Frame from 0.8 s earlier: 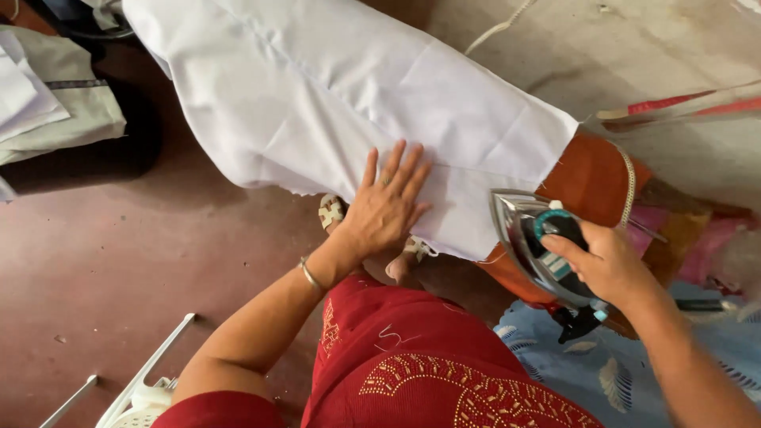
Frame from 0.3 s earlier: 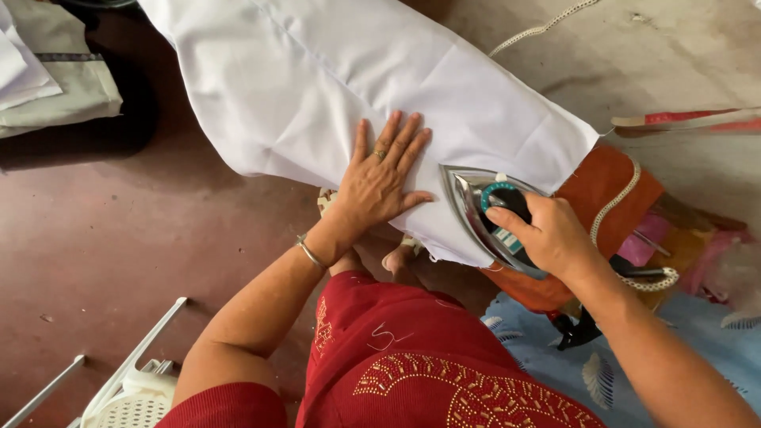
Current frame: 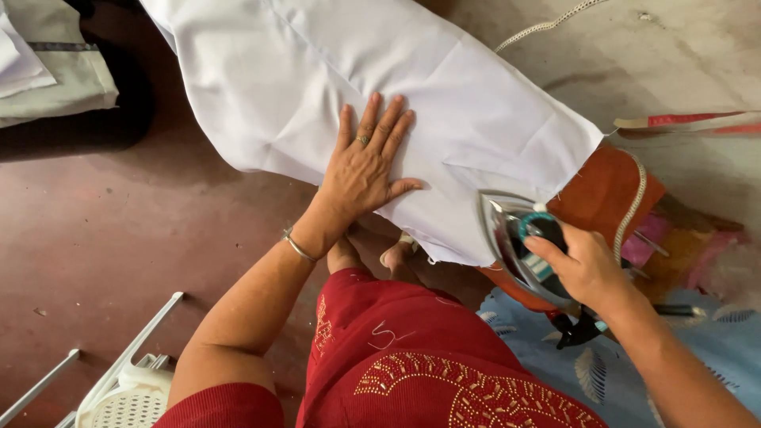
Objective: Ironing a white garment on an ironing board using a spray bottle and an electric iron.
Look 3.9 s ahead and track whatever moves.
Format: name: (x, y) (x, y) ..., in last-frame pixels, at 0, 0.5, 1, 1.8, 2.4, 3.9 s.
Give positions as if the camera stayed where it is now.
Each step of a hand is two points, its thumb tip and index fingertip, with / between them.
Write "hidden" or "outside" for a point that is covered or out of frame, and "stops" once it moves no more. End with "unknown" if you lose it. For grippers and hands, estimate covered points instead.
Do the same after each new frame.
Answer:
electric iron: (530, 247) (565, 250) (528, 202) (635, 264) (481, 185) (421, 128)
left hand: (428, 188)/(412, 112) (429, 187)/(410, 110) (429, 183)/(407, 105) (430, 182)/(410, 104) (426, 175)/(407, 101) (338, 33)/outside
right hand: (520, 239)/(548, 265) (573, 245)/(593, 271) (525, 189)/(542, 204) (644, 251)/(671, 285) (475, 170)/(511, 192) (409, 100)/(446, 129)

